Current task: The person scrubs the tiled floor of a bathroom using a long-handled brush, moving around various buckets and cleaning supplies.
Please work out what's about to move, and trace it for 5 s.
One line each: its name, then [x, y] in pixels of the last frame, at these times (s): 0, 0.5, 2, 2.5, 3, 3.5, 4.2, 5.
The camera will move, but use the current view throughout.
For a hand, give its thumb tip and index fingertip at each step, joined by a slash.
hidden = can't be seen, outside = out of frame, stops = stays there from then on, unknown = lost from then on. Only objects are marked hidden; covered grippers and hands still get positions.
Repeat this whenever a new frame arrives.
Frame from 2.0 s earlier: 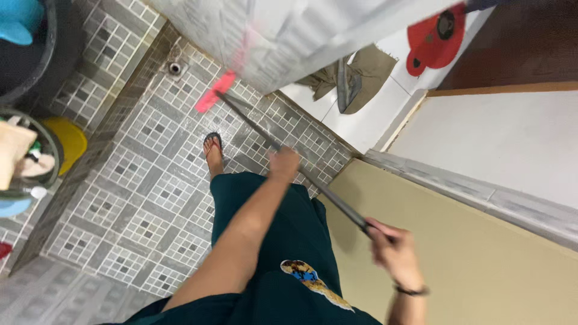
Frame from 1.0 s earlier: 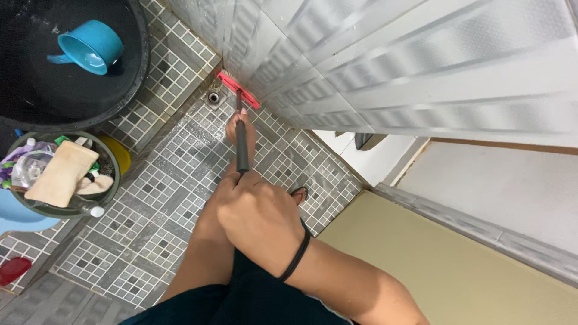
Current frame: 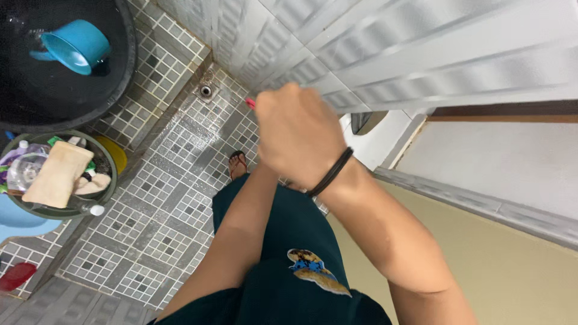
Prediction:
long-handled pink floor brush: [251, 104] [242, 94] [359, 192] [387, 195] [403, 206] [355, 198] [329, 201] [331, 176]
left hand: [297, 116]/[295, 105] [295, 115]/[293, 107] [366, 209]/[362, 208] [389, 212]/[385, 207] [403, 230]/[401, 227] [349, 218]/[353, 210] [335, 219]/[333, 202] [338, 185]/[334, 170]
right hand: [273, 131]/[276, 124] [276, 135]/[277, 135] [476, 272]/[468, 269] [502, 276]/[496, 277] [524, 304]/[517, 305] [446, 293]/[440, 291] [394, 283]/[391, 270] [413, 234]/[411, 222]

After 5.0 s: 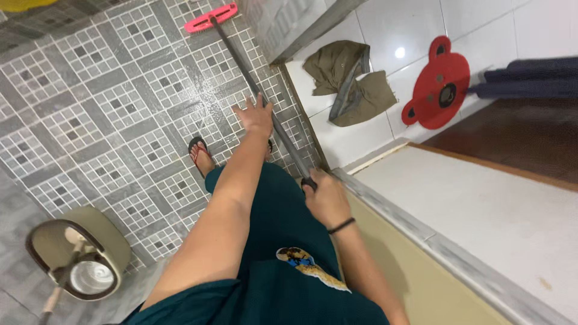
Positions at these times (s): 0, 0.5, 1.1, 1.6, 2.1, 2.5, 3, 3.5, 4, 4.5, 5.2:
long-handled pink floor brush: [251, 83] [261, 120] [259, 152] [104, 210] [164, 167] [117, 156] [259, 70] [198, 151] [199, 192] [256, 143] [227, 127]
left hand: [266, 121]/[271, 104] [299, 151]/[300, 134] [303, 163]/[302, 151] [173, 209]/[146, 195] [224, 159]/[225, 150] [187, 156]/[173, 139] [319, 71]/[312, 57] [250, 138]/[239, 129] [241, 166]/[230, 159] [298, 110]/[286, 107] [271, 102]/[262, 90]
right hand: [305, 184]/[310, 170] [367, 212]/[364, 185] [383, 229]/[385, 204] [207, 259]/[193, 237] [267, 218]/[262, 192] [213, 189]/[205, 170] [408, 81]/[398, 59] [316, 132]/[295, 120] [295, 159]/[288, 151] [382, 72]/[362, 53] [350, 63]/[335, 40]

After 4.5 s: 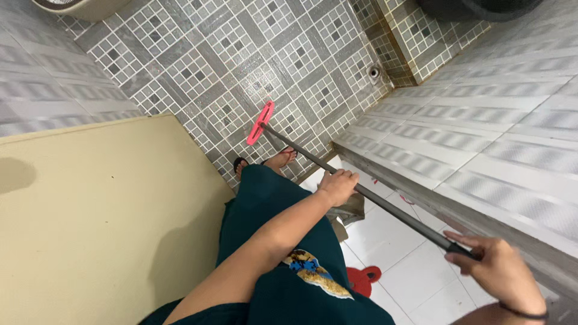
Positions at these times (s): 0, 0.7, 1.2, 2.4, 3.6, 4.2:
long-handled pink floor brush: [318, 161] [328, 133] [241, 61] outside outside outside
left hand: [349, 188]/[348, 178] [345, 163]/[353, 153] [271, 105]/[271, 95] [389, 12]/[396, 13] outside outside
right hand: [437, 254]/[440, 233] [443, 229]/[448, 213] [332, 143]/[326, 125] [501, 25]/[499, 21] outside outside

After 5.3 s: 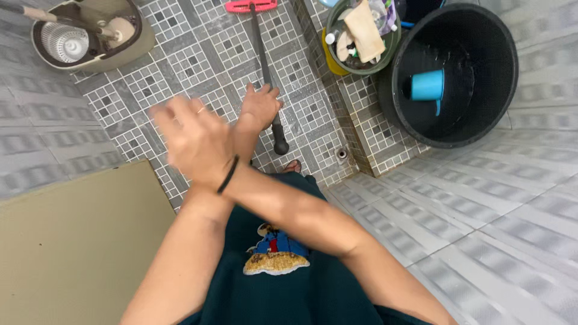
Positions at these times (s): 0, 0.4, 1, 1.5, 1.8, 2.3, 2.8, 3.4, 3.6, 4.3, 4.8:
long-handled pink floor brush: [263, 61] [258, 77] [249, 87] [281, 118] [233, 78] [232, 78] [208, 22] [213, 53] [222, 41] [230, 79] [247, 151]
left hand: [272, 111]/[277, 110] [260, 125]/[268, 111] [284, 142]/[281, 133] [333, 177]/[339, 171] [268, 137]/[271, 132] [293, 129]/[287, 125] [257, 75]/[236, 50] [258, 108]/[244, 105] [273, 80]/[247, 79] [292, 134]/[269, 123] [323, 238]/[303, 228]
right hand: [168, 128]/[152, 112] [266, 138]/[273, 110] [278, 174]/[275, 155] [354, 192]/[345, 172] [267, 154]/[271, 150] [294, 135]/[299, 139] [233, 70]/[239, 72] [234, 93]/[235, 92] [252, 70]/[250, 63] [255, 126]/[255, 113] [264, 174]/[265, 162]

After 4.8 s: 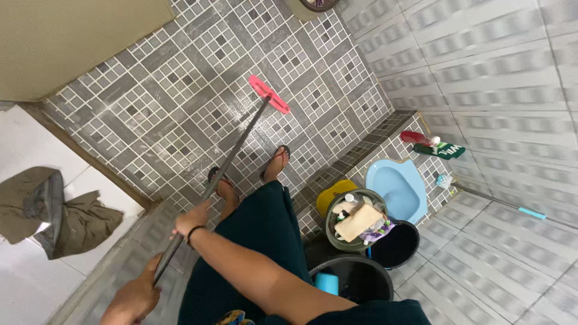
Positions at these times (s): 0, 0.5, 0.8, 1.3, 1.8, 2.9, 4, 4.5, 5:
long-handled pink floor brush: [231, 156] [294, 115] [224, 161] [237, 115] [192, 156] [258, 110] [248, 151] [311, 121] [250, 149]
left hand: [157, 291]/[159, 256] [251, 195]/[251, 179] [176, 296]/[174, 263] [224, 216]/[218, 202] [185, 284]/[182, 264] [243, 195]/[236, 183] [177, 237]/[178, 235] [277, 200]/[273, 192] [162, 254]/[160, 239]
right hand: [209, 179]/[221, 173] [232, 153]/[241, 149] [201, 187]/[210, 183] [226, 149]/[235, 148] [196, 192]/[205, 192] [257, 140]/[259, 142] [209, 193]/[222, 186] [239, 163]/[250, 159] [196, 191]/[206, 186]

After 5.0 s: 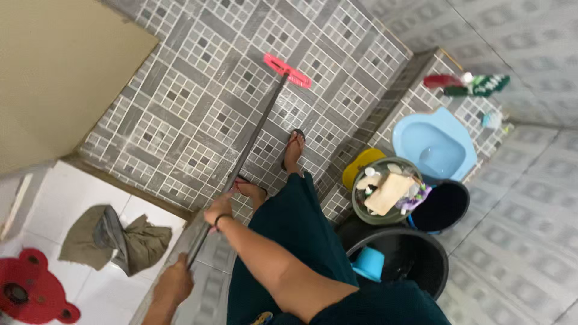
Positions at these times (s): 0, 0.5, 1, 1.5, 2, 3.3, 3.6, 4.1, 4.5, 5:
long-handled pink floor brush: [247, 149] [300, 134] [338, 116] [287, 153] [303, 125] [226, 145] [238, 76] outside outside outside
left hand: [188, 270]/[185, 256] [237, 220]/[237, 209] [282, 184]/[270, 174] [200, 251]/[202, 236] [236, 220]/[237, 208] [238, 242]/[230, 234] [262, 135]/[251, 115] outside outside outside
right hand: [210, 202]/[218, 195] [249, 165]/[258, 164] [275, 142]/[282, 144] [235, 199]/[239, 197] [254, 173]/[255, 171] [224, 182]/[233, 181] [257, 118]/[238, 101] outside outside outside

